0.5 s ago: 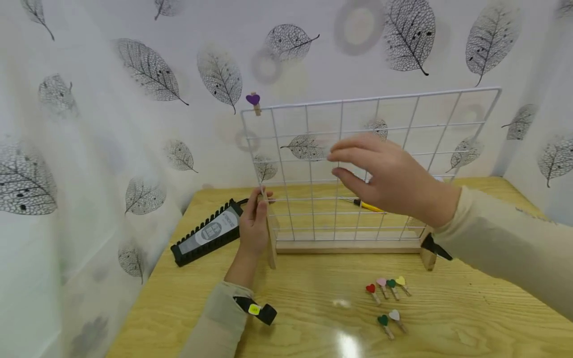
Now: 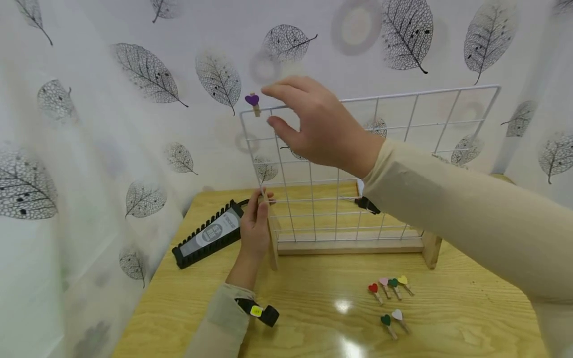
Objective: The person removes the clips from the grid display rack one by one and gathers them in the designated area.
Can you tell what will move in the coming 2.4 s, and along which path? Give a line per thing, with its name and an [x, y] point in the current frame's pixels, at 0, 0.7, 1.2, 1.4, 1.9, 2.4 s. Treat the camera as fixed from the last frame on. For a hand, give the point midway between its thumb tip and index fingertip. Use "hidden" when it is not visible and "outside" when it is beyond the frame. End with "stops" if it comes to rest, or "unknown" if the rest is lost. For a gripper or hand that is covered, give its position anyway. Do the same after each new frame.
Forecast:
purple heart wooden clip: [253, 102] [257, 114] [260, 109] [269, 116] [335, 179] [394, 249]
right hand: [263, 105] [253, 114] [258, 111] [268, 118] [333, 176] [393, 248]

